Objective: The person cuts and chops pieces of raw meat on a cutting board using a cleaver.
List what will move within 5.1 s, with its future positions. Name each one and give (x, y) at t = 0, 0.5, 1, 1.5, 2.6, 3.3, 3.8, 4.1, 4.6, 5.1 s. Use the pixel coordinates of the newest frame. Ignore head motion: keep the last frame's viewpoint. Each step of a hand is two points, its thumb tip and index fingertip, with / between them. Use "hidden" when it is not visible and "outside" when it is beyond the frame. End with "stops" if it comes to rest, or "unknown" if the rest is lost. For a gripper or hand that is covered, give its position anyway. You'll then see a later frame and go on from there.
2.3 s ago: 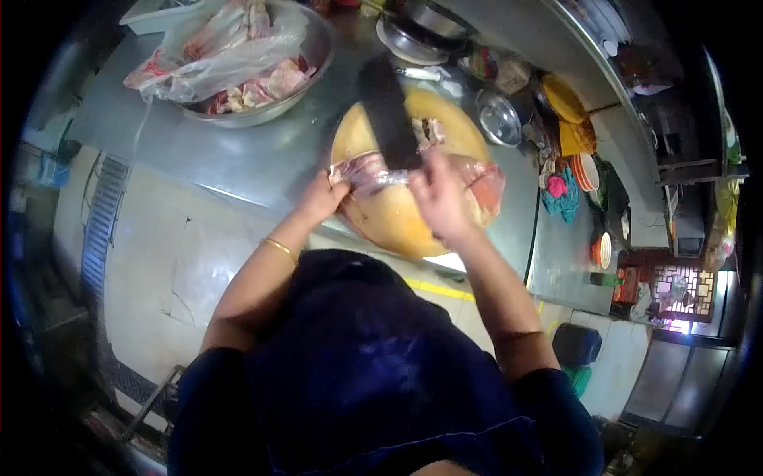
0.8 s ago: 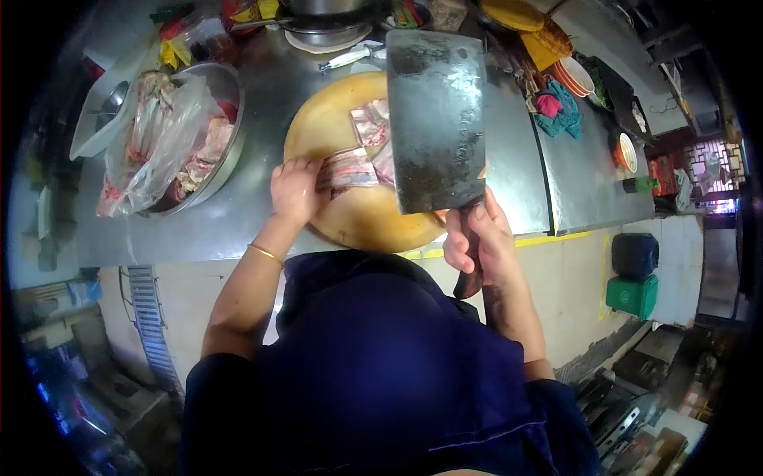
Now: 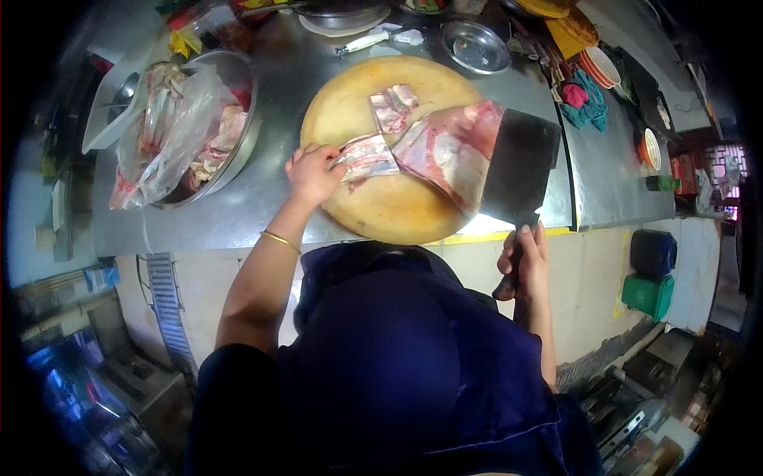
meat cleaver: (521, 169) (569, 173) (529, 124) (344, 124) (331, 152) (356, 152) (457, 184) (455, 178) (451, 176) (509, 158)
short strip of raw ribs: (365, 157) (369, 169) (337, 147) (345, 171) (327, 178) (330, 199) (379, 151) (360, 167) (223, 107) hidden
left hand: (344, 166)/(336, 158) (348, 190)/(341, 170) (327, 175)/(319, 155) (338, 200)/(324, 178) (341, 192)/(307, 171) (327, 215)/(317, 201) (366, 174)/(378, 136) (345, 185)/(351, 147) (228, 108)/(210, 65) (410, 115)/(399, 86)
right hand: (524, 226)/(520, 223) (560, 212)/(565, 214) (529, 189)/(532, 175) (405, 198)/(402, 168) (376, 194)/(384, 174) (402, 199)/(399, 169) (471, 252)/(478, 241) (463, 248)/(471, 234) (457, 240)/(466, 227) (509, 220)/(498, 205)

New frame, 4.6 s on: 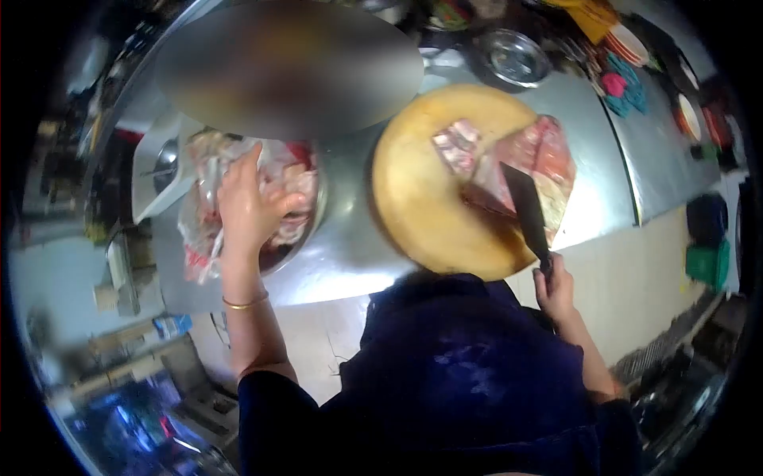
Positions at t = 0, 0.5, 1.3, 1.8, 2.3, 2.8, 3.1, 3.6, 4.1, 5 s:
meat cleaver: (526, 208) (579, 191) (599, 173) (621, 203) (623, 194) (571, 172) (570, 191) (573, 204) (557, 185) (479, 202)
large slab of raw rib meat: (533, 170) (533, 170) (533, 170) (537, 186) (510, 160) (494, 168) (500, 183) (502, 194) (535, 179) (536, 200)
small chopped rib pieces: (457, 145) (458, 149) (292, 193) hidden hidden hidden hidden hidden hidden hidden
long strip of raw ribs: hidden hidden hidden hidden hidden hidden hidden hidden (509, 203) (497, 219)
left hand: (301, 186)/(268, 146) (475, 150)/(456, 119) (230, 192)/(207, 185) (541, 229)/(560, 213) (504, 134)/(490, 113) (477, 160)/(466, 136) (488, 172)/(477, 147) (495, 174)/(477, 154) (516, 202)/(509, 188) (492, 220)/(494, 213)
right hand: (538, 270)/(545, 256) (586, 254)/(574, 237) (597, 233)/(594, 222) (615, 255)/(615, 245) (621, 253)/(621, 236) (598, 251)/(601, 228) (592, 246)/(593, 225) (595, 259)/(597, 236) (576, 233)/(581, 218) (514, 242)/(517, 228)

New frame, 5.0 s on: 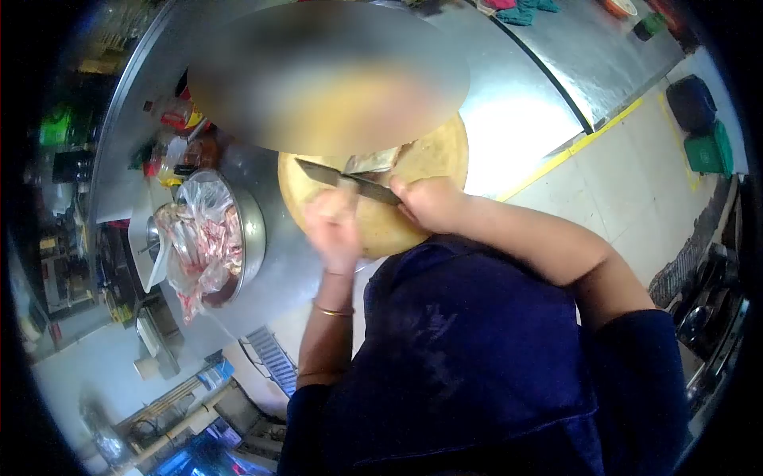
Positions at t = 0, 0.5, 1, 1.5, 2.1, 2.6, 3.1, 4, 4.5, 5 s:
meat cleaver: (348, 182) (347, 195) (234, 134) (280, 166) (317, 191) (341, 203) (358, 157) (328, 186) (312, 204) (104, 57)
large slab of raw rib meat: (379, 158) (352, 176) (336, 164) (330, 188) (317, 156) (317, 156) (323, 118) (339, 110) stops
long strip of raw ribs: (343, 194) (311, 214) (316, 222) (323, 249) (339, 257) (306, 304) (338, 211) (330, 234) (336, 225) (336, 217)
left hand: (340, 197)/(335, 191) (306, 214)/(290, 204) (303, 224)/(289, 218) (316, 257)/(303, 254) (325, 276)/(314, 270) (285, 321)/(275, 309) (328, 250)/(329, 252) (326, 253)/(327, 245) (340, 244)/(329, 238) (350, 254)/(338, 244)
right hand: (404, 205)/(402, 190) (397, 210)/(397, 193) (294, 187)/(284, 154) (314, 199)/(299, 171) (386, 192)/(376, 176) (399, 204)/(393, 187) (424, 176)/(414, 158) (385, 203)/(381, 183) (378, 225)/(370, 202) (285, 210)/(301, 204)

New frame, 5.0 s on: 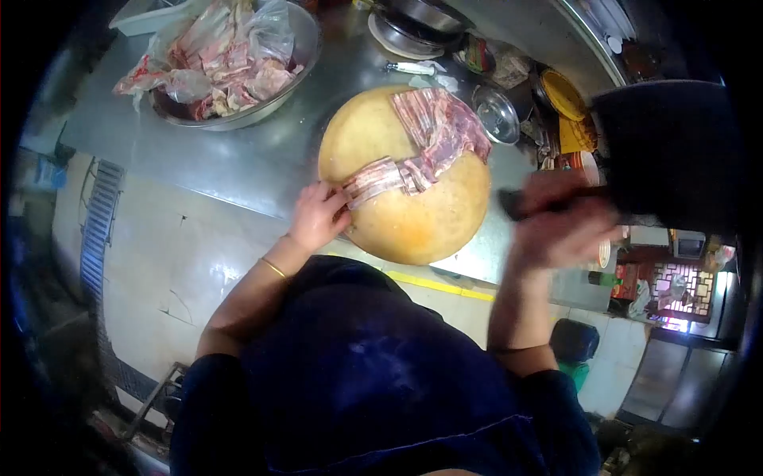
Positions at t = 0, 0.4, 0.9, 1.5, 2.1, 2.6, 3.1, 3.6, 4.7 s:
meat cleaver: (668, 155) (373, 154) (388, 141) (364, 154) (351, 155) (390, 188) (434, 217) (351, 122) (488, 236)
long strip of raw ribs: (372, 181) (357, 177) (360, 174) (351, 177) (344, 183) (365, 177) (416, 172) (330, 58) hidden
left hand: (343, 215)/(347, 199) (345, 204)/(348, 187) (344, 202)/(349, 184) (349, 180)/(344, 166) (313, 182)/(305, 171) (339, 196)/(320, 188) (417, 173)/(408, 151) (338, 82)/(319, 32) (426, 105)/(418, 101)
right hand: (516, 188)/(501, 188) (397, 215)/(409, 203) (414, 203)/(421, 185) (396, 216)/(403, 195) (379, 214)/(388, 199) (420, 247)/(427, 234) (441, 260)/(437, 257) (369, 185)/(369, 170) (466, 283)/(472, 283)

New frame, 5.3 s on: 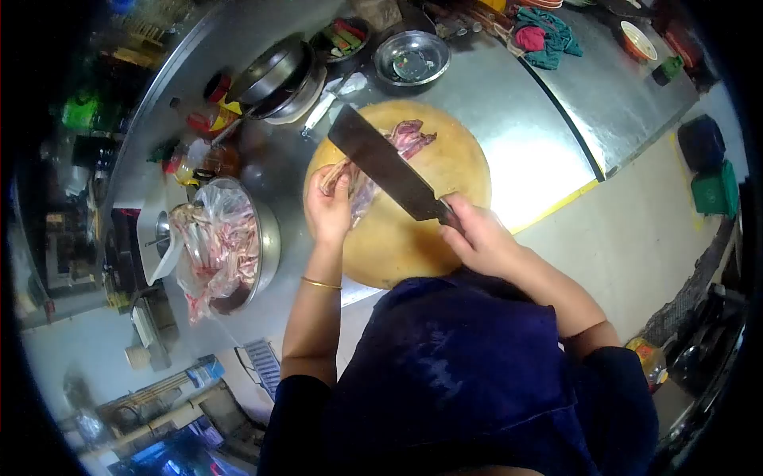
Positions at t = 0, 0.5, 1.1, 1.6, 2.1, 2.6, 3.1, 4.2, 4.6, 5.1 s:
meat cleaver: (381, 161) (357, 152) (366, 197) (371, 206) (307, 145) (287, 118) (384, 172) (347, 204) (312, 201) (189, 247)
large slab of raw rib meat: (379, 161) (397, 154) (387, 168) (366, 184) (320, 229) (320, 229) (392, 146) (394, 157) stops
narrow strip of raw ribs: hidden hidden (331, 201) (325, 219) (321, 220) (305, 259) (329, 224) (337, 266) (342, 236) (343, 240)
left hand: (346, 175)/(338, 166) (346, 181)/(341, 173) (317, 186)/(314, 180) (297, 208)/(290, 204) (296, 212)/(288, 208) (287, 269)/(280, 264) (324, 257)/(322, 248) (327, 274)/(330, 270) (337, 252)/(331, 252) (336, 286)/(323, 283)
right hand: (446, 229)/(444, 202) (413, 204)/(418, 186) (416, 225)/(412, 215) (424, 240)/(426, 223) (371, 209)/(368, 181) (349, 215)/(345, 186) (434, 206)/(433, 186) (400, 225)/(397, 207) (375, 239)/(374, 219) (232, 253)/(248, 225)

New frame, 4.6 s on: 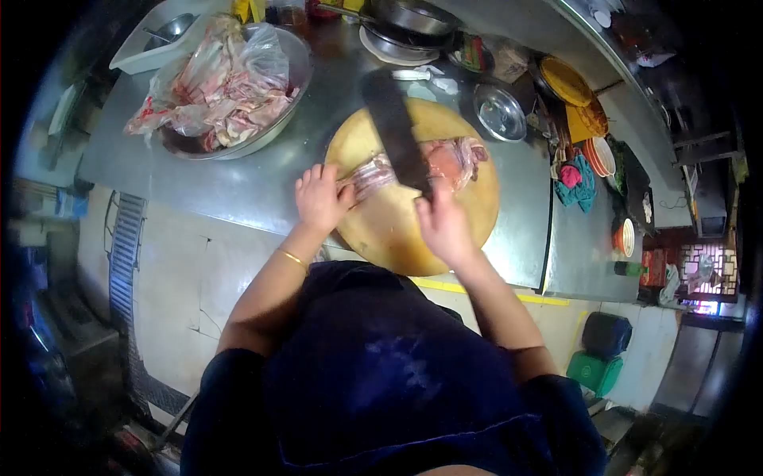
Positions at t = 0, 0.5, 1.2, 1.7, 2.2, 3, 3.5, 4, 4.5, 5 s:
meat cleaver: (395, 131) (652, 169) (396, 163) (445, 235) (394, 212) (503, 231) (503, 232) (447, 160) (542, 88) (430, 172)
large slab of raw rib meat: (452, 162) (452, 162) (452, 162) (452, 162) (452, 162) (452, 162) (462, 150) (409, 170) (408, 170) (371, 182)
narrow strip of raw ribs: (367, 177) (364, 181) (380, 243) (397, 169) (384, 171) hidden hidden hidden hidden hidden
left hand: (348, 187)/(342, 181) (316, 214)/(309, 201) (378, 249)/(374, 222) (403, 181)/(400, 150) (390, 187)/(381, 160) (376, 185)/(390, 173) (455, 132)/(457, 127) (375, 156)/(370, 150) (367, 158)/(358, 155) (340, 170)/(327, 163)
right hand: (416, 205)/(427, 190) (596, 157)/(561, 139) (424, 222)/(432, 210) (456, 287)/(455, 280) (403, 251)/(404, 247) (487, 278)/(492, 277) (484, 282)/(492, 278) (467, 225)/(473, 205) (511, 146)/(513, 135) (463, 216)/(468, 201)

